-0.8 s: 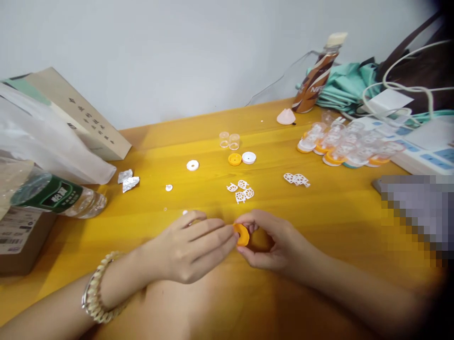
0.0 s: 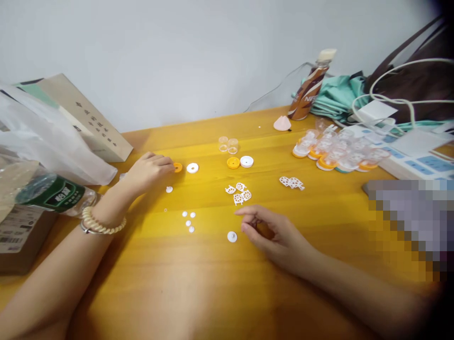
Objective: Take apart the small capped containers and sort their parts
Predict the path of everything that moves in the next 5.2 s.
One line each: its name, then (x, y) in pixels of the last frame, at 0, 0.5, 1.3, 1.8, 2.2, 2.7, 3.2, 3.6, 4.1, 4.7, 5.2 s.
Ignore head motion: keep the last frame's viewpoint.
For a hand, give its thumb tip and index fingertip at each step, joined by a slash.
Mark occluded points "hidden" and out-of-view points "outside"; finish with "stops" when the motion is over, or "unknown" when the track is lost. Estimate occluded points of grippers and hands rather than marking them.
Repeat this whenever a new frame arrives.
orange plastic disc: (177, 167) (187, 167) stops
small white pin base: (232, 236) (232, 236) (181, 203) (159, 189) (165, 191) stops
clear plastic cap: hidden hidden hidden hidden hidden hidden (313, 140) (292, 163) (239, 236) (232, 242) (232, 240)
white round lid: hidden hidden hidden hidden hidden hidden hidden (290, 170) (240, 239) (235, 245) (237, 245)
left hand: (172, 169)/(176, 171) (181, 172)/(186, 172) (230, 242)/(230, 241) (158, 188)/(159, 189) (166, 190)/(166, 188) (271, 166)/(284, 146) (305, 148)/(308, 145) (291, 166)/(296, 155) (240, 250)/(242, 228) (247, 256)/(230, 243) (244, 271)/(242, 213)
right hand: (246, 226)/(237, 217) (246, 226)/(239, 221) (247, 222)/(240, 220) (247, 223)/(240, 220) (247, 223)/(241, 221) (246, 247)/(242, 251) (246, 248)/(244, 255) (254, 237)/(253, 243) (237, 248)/(237, 239) (234, 263)/(244, 263) (233, 258)/(239, 252)

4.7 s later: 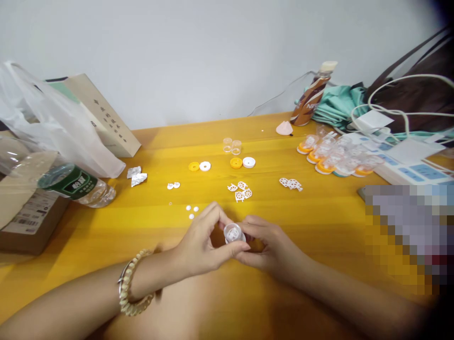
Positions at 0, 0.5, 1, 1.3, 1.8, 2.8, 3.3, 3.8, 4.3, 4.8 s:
clear plastic cap: (233, 232) (232, 232) (238, 234) (231, 228) (224, 194) (214, 148) (226, 144) (227, 146) (218, 150) (218, 150)
left hand: (246, 245)/(230, 233) (243, 258)/(243, 205) (237, 245)/(255, 224) (244, 261)/(247, 222) (239, 255)/(250, 237) (215, 152)/(216, 142) (228, 148)/(230, 133) (230, 150)/(235, 139) (224, 239)/(233, 214) (233, 256)/(237, 229)
right hand: (233, 253)/(243, 253) (233, 249)/(238, 244) (235, 244)/(237, 241) (234, 246)/(236, 241) (234, 245)/(236, 242) (233, 247)/(231, 238) (233, 251)/(231, 238) (233, 251)/(231, 238) (232, 249)/(227, 225) (233, 251)/(230, 231)

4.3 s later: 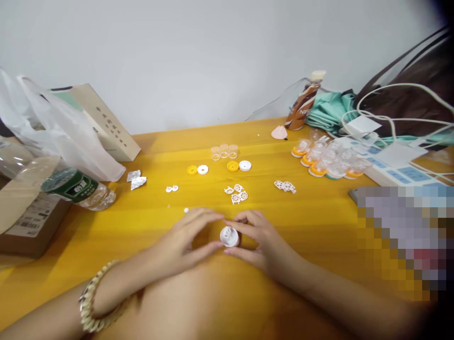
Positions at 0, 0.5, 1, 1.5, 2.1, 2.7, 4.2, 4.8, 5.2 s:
white round lid: (229, 237) (230, 240) (223, 245) (222, 247) (222, 247) (221, 250) (225, 253) stops
left hand: (220, 239)/(229, 215) (229, 255)/(232, 230) (228, 253)/(224, 242) (227, 254)/(223, 244) (227, 255)/(221, 245) (231, 269)/(221, 245) (230, 232)/(241, 222) (233, 223)/(237, 214) (230, 216)/(229, 210)
right hand: (228, 250)/(224, 226) (229, 251)/(226, 232) (230, 246)/(227, 245) (232, 248)/(226, 243) (229, 248)/(223, 245) (234, 225)/(228, 221) (237, 225)/(230, 224) (238, 223)/(237, 216) (244, 220)/(242, 224)

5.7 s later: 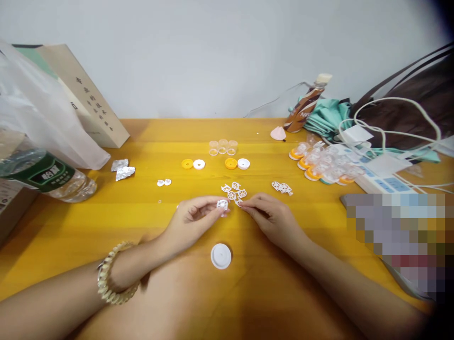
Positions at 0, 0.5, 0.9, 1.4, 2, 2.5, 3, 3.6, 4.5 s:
white lattice piece: (223, 204) (232, 220) (235, 224) (236, 227) (236, 225) (233, 220) (249, 199) (238, 195) (243, 195)
white lattice holder: hidden hidden hidden hidden hidden (227, 216) (225, 212) (227, 213) (297, 184)
left hand: (226, 210)/(231, 202) (230, 221)/(233, 194) (231, 221)/(238, 221) (232, 221)/(240, 232) (232, 219)/(238, 229) (230, 213)/(233, 218) (228, 209)/(231, 212) (230, 209)/(232, 212) (232, 218)/(236, 217)
right hand: (246, 207)/(238, 207) (239, 222)/(231, 213) (240, 230)/(237, 229) (242, 219)/(244, 228) (242, 218)/(240, 213) (237, 228)/(233, 219) (250, 204)/(247, 205) (239, 195)/(235, 192) (297, 181)/(297, 181)

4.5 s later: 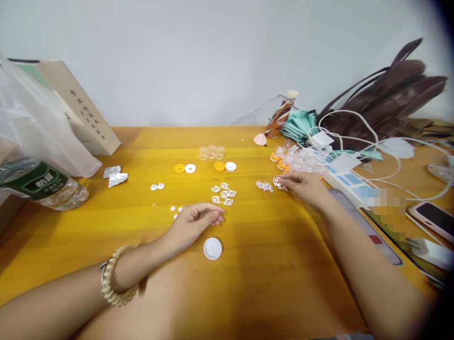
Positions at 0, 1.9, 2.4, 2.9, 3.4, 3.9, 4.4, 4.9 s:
white round lid: (213, 248) (242, 167) stops
tiny white round tablet: hidden (212, 239) (213, 241) (218, 242) (202, 229) (189, 217) hidden hidden
tiny white round tablet: hidden (216, 248) (218, 250) (223, 248) (223, 248) (221, 244) (224, 240) (204, 227)
left hand: (222, 213)/(226, 213) (214, 252)/(219, 238) (219, 258)/(218, 240) (217, 247)/(226, 245) (212, 241)/(216, 245) (188, 213)/(192, 217) (221, 243)/(224, 240) (225, 243)/(222, 241)
right hand: (277, 180)/(277, 180) (243, 168)/(247, 162) (220, 270)/(219, 241) (224, 252)/(220, 240) (226, 253)/(218, 242) (227, 249)/(214, 236) (219, 249)/(223, 238) (220, 248)/(228, 242)

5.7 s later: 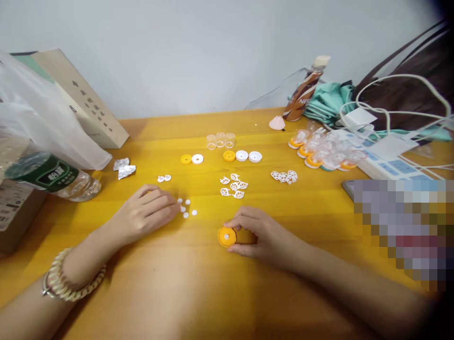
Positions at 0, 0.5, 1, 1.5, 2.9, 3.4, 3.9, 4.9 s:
orange plastic disc: (227, 236) (226, 235) (229, 234) (232, 231) (229, 233) (229, 234) (231, 231) (169, 158)
left hand: (172, 212)/(182, 209) (183, 216)/(193, 214) (224, 234)/(222, 235) (222, 238)/(222, 236) (168, 193)/(168, 196) (157, 196)/(156, 199) (172, 195)/(180, 198) (167, 160)/(169, 162)
right hand: (230, 247)/(227, 234) (232, 245)/(227, 235) (233, 242)/(226, 230) (231, 240)/(226, 229) (234, 242)/(230, 232) (234, 243)/(230, 232) (237, 240)/(232, 232) (244, 221)/(234, 202)

